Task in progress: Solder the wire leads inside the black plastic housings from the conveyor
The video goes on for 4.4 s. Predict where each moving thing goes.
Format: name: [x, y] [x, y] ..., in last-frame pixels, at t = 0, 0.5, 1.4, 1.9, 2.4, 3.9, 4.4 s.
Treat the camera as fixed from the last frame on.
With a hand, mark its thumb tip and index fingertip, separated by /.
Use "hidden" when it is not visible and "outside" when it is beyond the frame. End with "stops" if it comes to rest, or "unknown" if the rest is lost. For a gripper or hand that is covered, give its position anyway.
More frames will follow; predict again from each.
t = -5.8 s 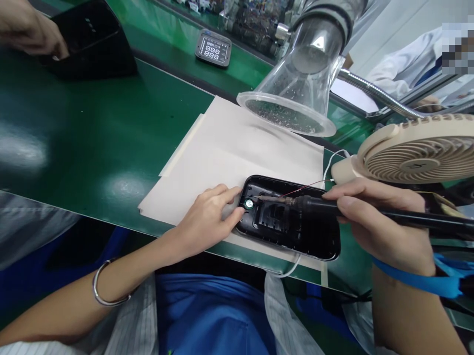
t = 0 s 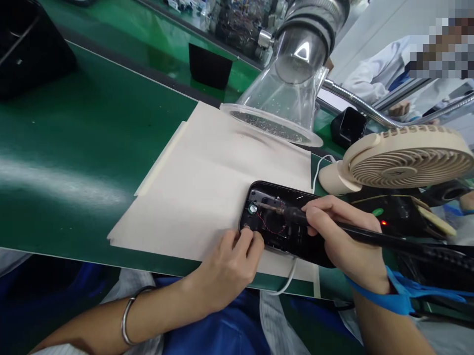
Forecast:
soldering iron: [344, 229] [337, 224] [337, 217] [334, 220] [327, 217] [357, 209] [335, 201]
black plastic housing: [287, 222] [287, 222] [288, 224] [287, 225] [288, 225] [210, 218] [204, 213]
left hand: [248, 245]/[256, 234] [247, 245]/[256, 234] [246, 246]/[253, 236] [245, 245]/[250, 236] [245, 246]/[249, 236] [186, 255]/[190, 215] [174, 243]/[187, 241]
right hand: [310, 210]/[305, 221] [309, 209]/[306, 223] [320, 207]/[318, 220] [307, 212]/[306, 219] [303, 210]/[304, 220] [364, 207]/[361, 202] [344, 197]/[338, 191]

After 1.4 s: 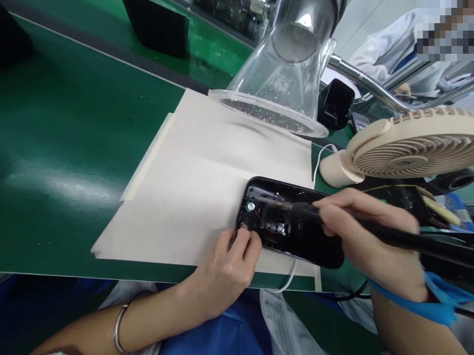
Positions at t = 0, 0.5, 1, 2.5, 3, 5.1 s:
soldering iron: [344, 219] [341, 223] [334, 219] [367, 209] [342, 200] hidden
black plastic housing: [289, 221] [288, 222] [288, 223] [200, 231] [196, 221] outside
left hand: [245, 247]/[252, 236] [244, 246]/[249, 236] [244, 247]/[248, 236] [174, 276]/[176, 229] [162, 257]/[179, 250] [240, 264]/[245, 250]
right hand: [326, 208]/[323, 222] [311, 213]/[310, 220] [306, 210]/[307, 222] [376, 207]/[372, 201] [352, 195]/[345, 188] unknown

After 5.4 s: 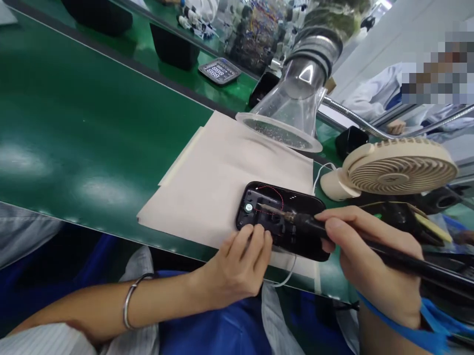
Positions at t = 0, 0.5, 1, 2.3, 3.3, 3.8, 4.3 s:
soldering iron: [344, 235] [335, 221] [322, 213] [318, 210] [313, 208] stops
black plastic housing: [283, 220] [285, 215] [282, 213] [283, 211] [277, 212] [275, 212] [274, 216]
left hand: [264, 254]/[269, 236] [252, 246]/[250, 211] [253, 243]/[247, 208] [249, 237]/[247, 208] [234, 209]/[242, 197] stops
right hand: [328, 218]/[318, 225] [311, 204]/[304, 215] [300, 199]/[294, 211] [301, 201]/[296, 213] [295, 201]/[292, 212] [295, 200]/[293, 208] [297, 203]/[293, 207]

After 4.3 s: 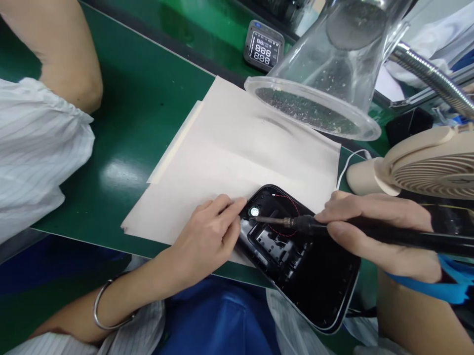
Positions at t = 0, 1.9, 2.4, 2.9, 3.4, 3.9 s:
soldering iron: [352, 230] hidden [349, 252] [345, 250] [350, 251] [354, 252]

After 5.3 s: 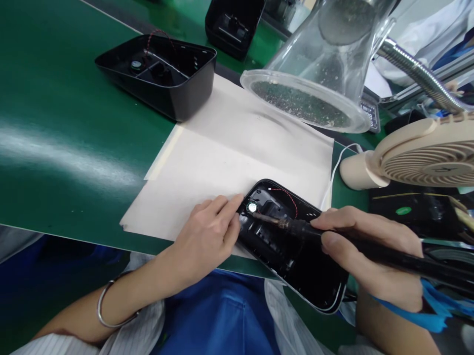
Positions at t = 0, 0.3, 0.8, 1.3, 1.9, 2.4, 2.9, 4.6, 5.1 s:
soldering iron: [344, 240] [341, 243] [338, 237] [335, 227] [335, 222] [347, 231] hidden [423, 213] [410, 235]
black plastic housing: [293, 245] [293, 246] [294, 246] [295, 248] [296, 248] [296, 249] outside stops
black plastic housing: [161, 74] [161, 74] [161, 74] [161, 74] [161, 74] [161, 74] [161, 74] [161, 74] [158, 118]
left hand: [236, 213]/[247, 196] [236, 214]/[247, 196] [236, 213]/[248, 195] [237, 212]/[247, 195] [236, 214]/[245, 195] [236, 213]/[247, 196] [262, 288]/[247, 221] unknown
right hand: [325, 230]/[316, 237] [321, 234]/[312, 238] [320, 232]/[314, 237] [321, 224]/[314, 227] [320, 217]/[314, 223] [340, 224]/[331, 227] unknown

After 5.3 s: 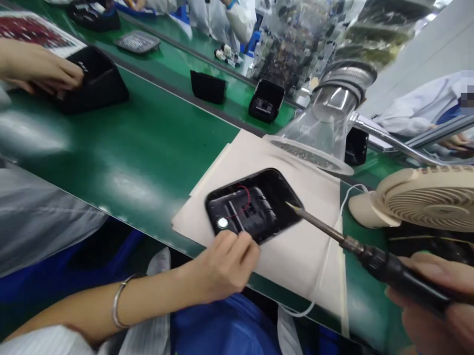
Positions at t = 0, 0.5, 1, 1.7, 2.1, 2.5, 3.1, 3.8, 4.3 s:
soldering iron: [386, 254] [370, 271] [353, 258] [342, 253] [339, 254] [366, 252] [351, 246] [341, 247] [341, 249]
black plastic housing: [253, 207] [312, 253] [308, 255] [310, 255] [310, 256] [311, 253] [308, 273] stops
left hand: [250, 249]/[249, 245] [281, 276]/[271, 251] [282, 274]/[272, 236] [278, 267]/[271, 236] [276, 266]/[272, 235] [279, 267]/[266, 226] [254, 225]/[268, 217] stops

